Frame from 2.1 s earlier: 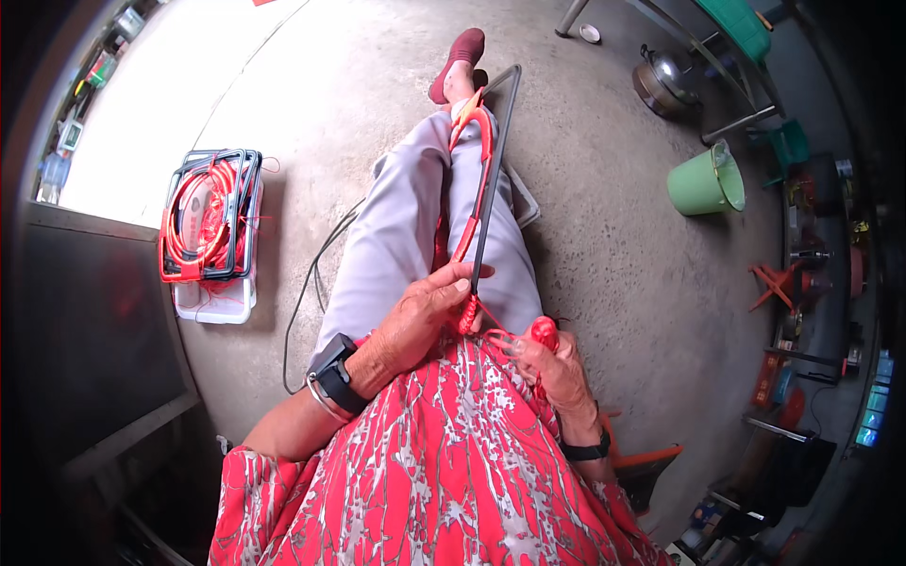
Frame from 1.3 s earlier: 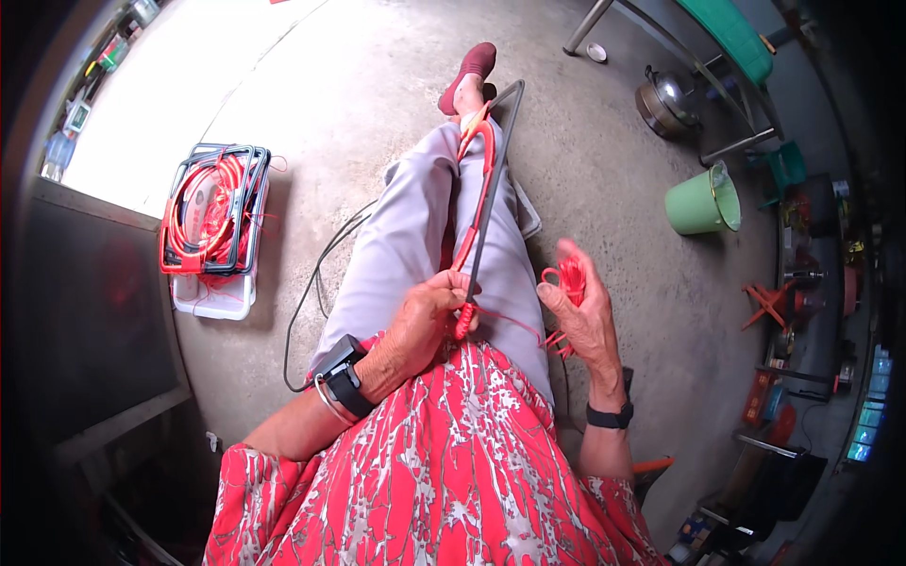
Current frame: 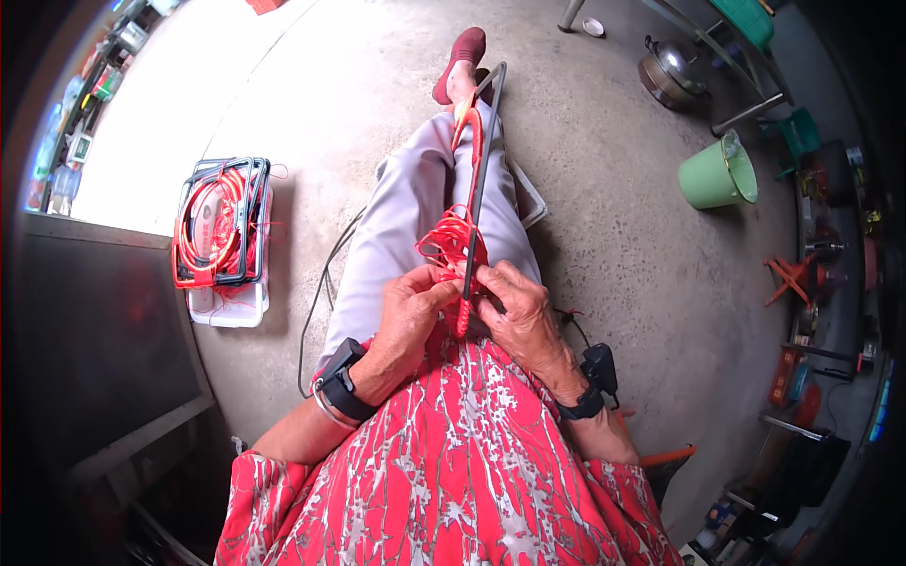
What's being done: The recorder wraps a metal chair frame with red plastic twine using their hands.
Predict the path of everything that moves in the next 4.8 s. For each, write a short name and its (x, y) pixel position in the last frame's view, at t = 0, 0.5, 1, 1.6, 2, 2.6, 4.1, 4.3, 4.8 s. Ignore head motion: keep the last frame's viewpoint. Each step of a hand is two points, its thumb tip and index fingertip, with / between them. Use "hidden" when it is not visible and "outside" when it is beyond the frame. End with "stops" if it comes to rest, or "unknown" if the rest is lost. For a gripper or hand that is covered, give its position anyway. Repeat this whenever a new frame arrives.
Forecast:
bundle of red plastic twine: (450, 249) (541, 244) (552, 334) (238, 464) (201, 429) (506, 315) (437, 261) (445, 267) (580, 279)
left hand: (456, 279)/(458, 278) (484, 308)/(484, 303) (477, 305)/(482, 304) (475, 302)/(472, 294) (470, 304)/(462, 296) (438, 259)/(452, 272) (436, 268)/(427, 274) (421, 257)/(416, 264) (449, 271)/(449, 277)
right hand: (486, 297)/(480, 271) (561, 253)/(549, 239) (570, 370)/(493, 383) (255, 483)/(254, 488) (217, 441)/(213, 459) (508, 340)/(502, 320) (449, 280)/(442, 251) (449, 282)/(451, 258) (604, 252)/(564, 274)

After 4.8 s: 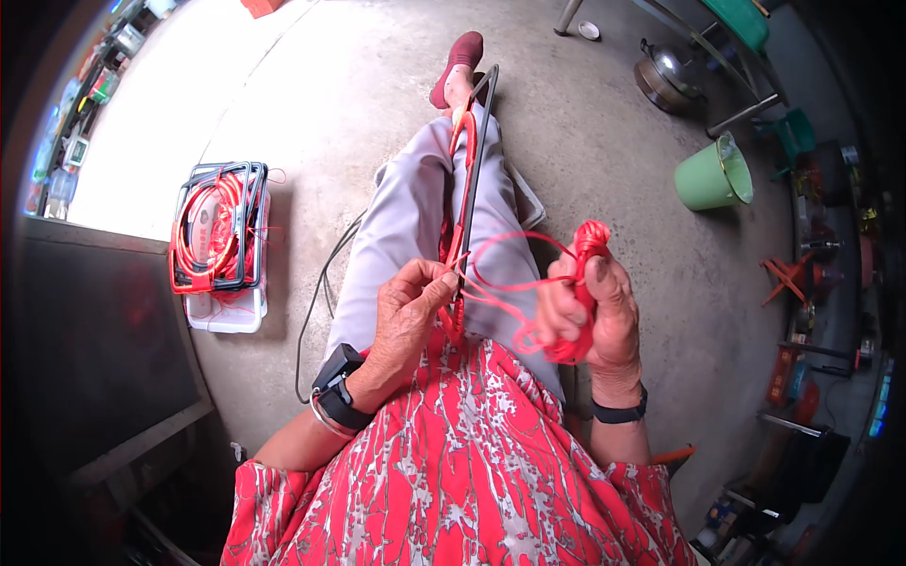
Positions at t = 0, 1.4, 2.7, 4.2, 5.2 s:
bundle of red plastic twine: (583, 283) (543, 340) (562, 326) (438, 213) (411, 209)
left hand: (452, 276)/(451, 282) (435, 282)/(449, 283) (457, 295)/(468, 296) (396, 210)/(396, 208) (349, 220)/(358, 215)
right hand: (607, 257)/(567, 278) (519, 341)/(534, 343) (542, 326)/(551, 331) (509, 258)/(522, 239) (464, 294)/(462, 280)

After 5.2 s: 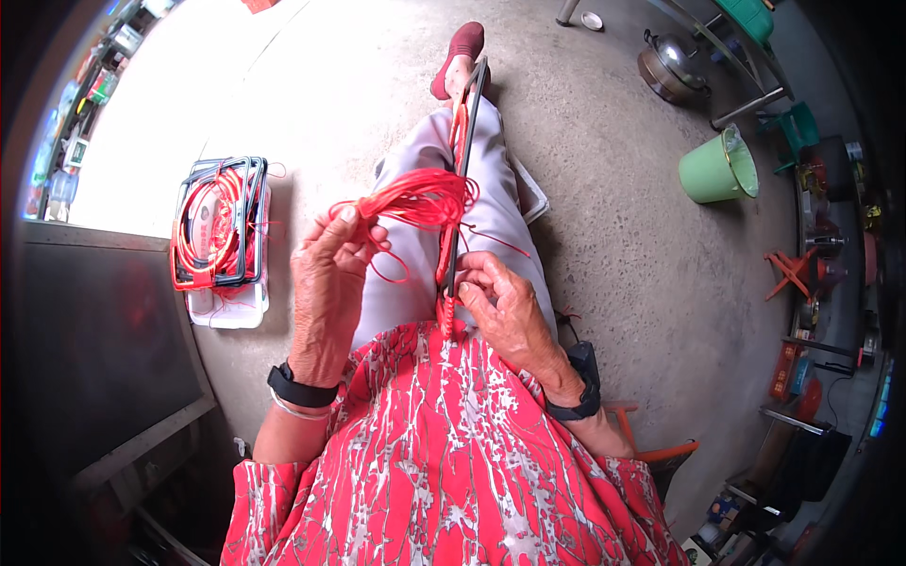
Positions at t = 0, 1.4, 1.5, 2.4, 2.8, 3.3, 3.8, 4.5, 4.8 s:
black metal chair frame with red trim: (459, 195) (462, 198) (462, 198) (466, 198) (466, 199) (485, 201) (478, 198) stops
bundle of red plastic twine: (408, 201) (411, 217) (411, 217) (420, 227) (434, 245) (446, 246) stops
left hand: (345, 212)/(354, 207) (358, 224)/(367, 224) (359, 224)/(368, 224) (385, 244)/(383, 246) (428, 280)/(418, 284) (422, 269)/(415, 270) (446, 288)/(442, 284) (456, 281)/(455, 272) (456, 279)/(455, 272)
right hand: (464, 287)/(461, 272) (472, 277)/(469, 263) (472, 277)/(469, 264) (467, 287)/(449, 278) (461, 283)/(443, 264) (483, 285)/(480, 259) (467, 295)/(459, 268) (479, 300)/(460, 263) (478, 303)/(455, 264)

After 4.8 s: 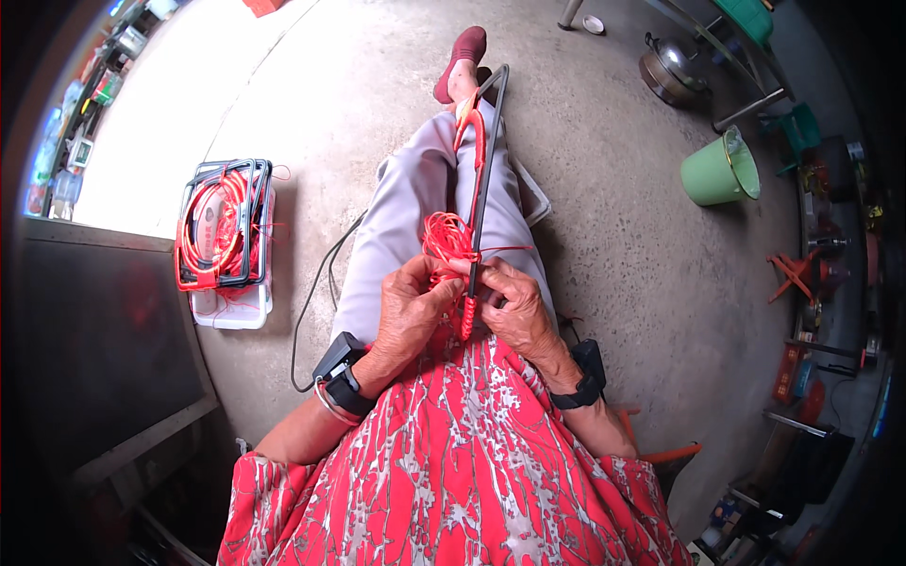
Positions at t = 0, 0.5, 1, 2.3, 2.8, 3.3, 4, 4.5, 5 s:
black metal chair frame with red trim: (480, 198) (485, 201) (488, 200) (491, 203) (496, 204) (502, 201) (465, 192) (485, 186) (483, 187)
bundle of red plastic twine: (447, 246) (449, 248) (451, 248) (456, 248) (460, 248) (468, 262) (635, 304) (582, 310) (462, 363)
left hand: (459, 280)/(457, 274) (464, 285)/(465, 276) (464, 288)/(467, 274) (465, 284)/(469, 271) (471, 284)/(466, 266) (504, 321)/(484, 305) (475, 291)/(471, 272) (491, 302)/(485, 269) (495, 301)/(489, 277)
right hand: (480, 305)/(457, 265) (486, 296)/(465, 261) (478, 293)/(466, 260) (482, 288)/(471, 262) (489, 287)/(479, 263) (497, 293)/(497, 274) (677, 265)/(658, 285) (557, 334)/(559, 315) (438, 381)/(448, 364)

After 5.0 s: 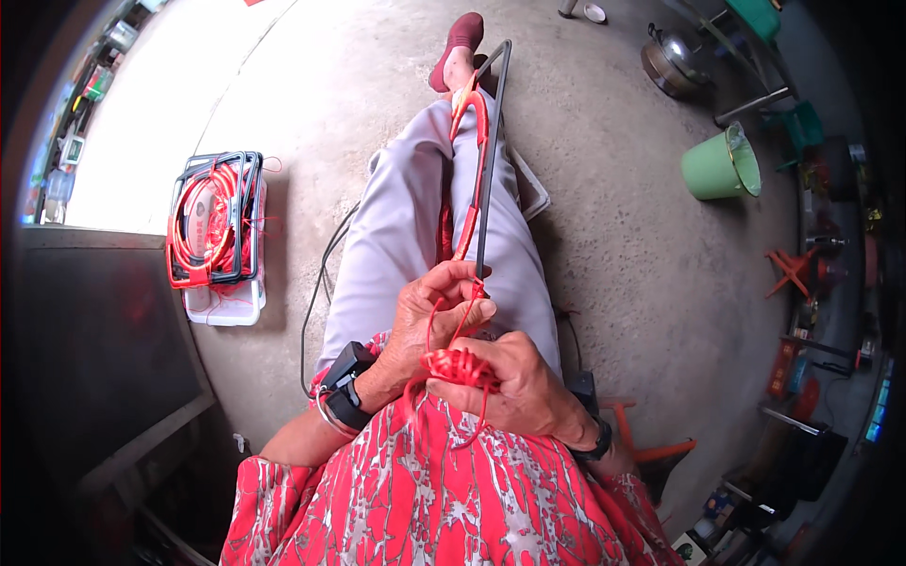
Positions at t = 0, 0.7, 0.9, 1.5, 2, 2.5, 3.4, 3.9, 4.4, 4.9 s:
black metal chair frame with red trim: (483, 184) (462, 188) (452, 187) (441, 188) (450, 186) (439, 175) (457, 192) (456, 188) (460, 189) (452, 196)
bundle of red plastic twine: (460, 371) (558, 311) (564, 316) (708, 301) (723, 249) (763, 217) (494, 283) (448, 255) (430, 256) (468, 262)
left hand: (494, 304)/(488, 278) (468, 289)/(461, 283) (461, 282)/(440, 263) (441, 284)/(426, 288) (448, 286)/(449, 283) (422, 297)/(429, 287) (407, 242)/(403, 243) (439, 271)/(437, 266) (415, 253)/(408, 250) (410, 253)/(405, 247)
right hand: (436, 390)/(446, 372) (512, 324)/(518, 295) (515, 340)/(517, 316) (805, 258)/(773, 292) (796, 203)/(759, 223) (805, 192)/(791, 201) (486, 299)/(488, 284) (459, 274)/(461, 259) (476, 271)/(468, 256) (492, 270)/(491, 241)

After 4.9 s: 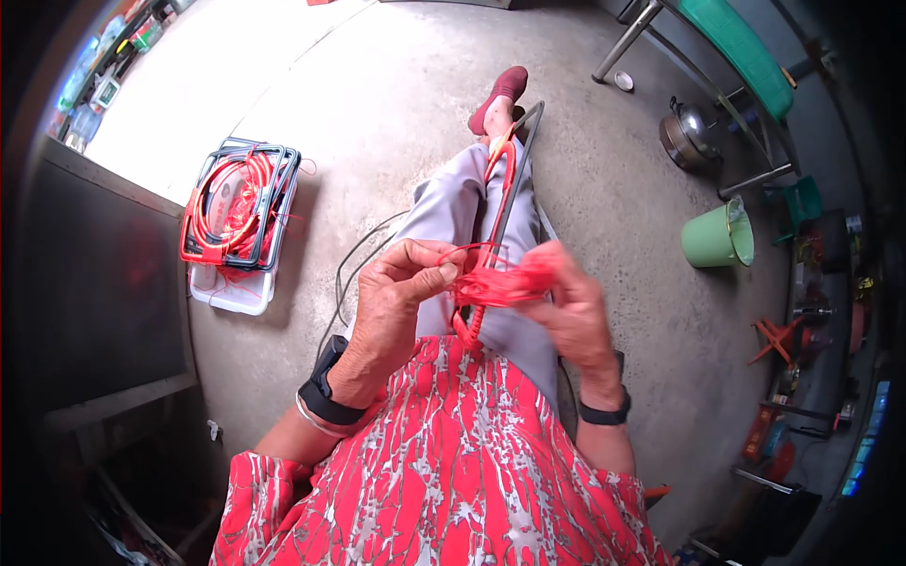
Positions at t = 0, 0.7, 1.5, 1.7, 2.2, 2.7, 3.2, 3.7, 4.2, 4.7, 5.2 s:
bundle of red plastic twine: (504, 284) (600, 337) (536, 383) (571, 356) (536, 218) (684, 260) (510, 246) (472, 251) (546, 284) (706, 389) (532, 323)
left hand: (454, 269)/(449, 263) (497, 350)/(499, 315) (494, 344)/(489, 306) (489, 346)/(485, 311) (511, 284)/(508, 272) (497, 247)/(507, 249) (488, 240)/(486, 230) (463, 284)/(465, 287) (498, 319)/(496, 317) (496, 332)/(497, 314) (487, 331)/(492, 316)
right hand: (523, 294)/(525, 269) (595, 320)/(588, 331) (511, 388)/(525, 399) (541, 361)/(546, 371) (512, 240)/(528, 210) (666, 254)/(670, 246) (522, 256)/(523, 223) (488, 308)/(483, 286) (553, 304)/(559, 284) (727, 366)/(716, 369) (517, 324)/(509, 327)

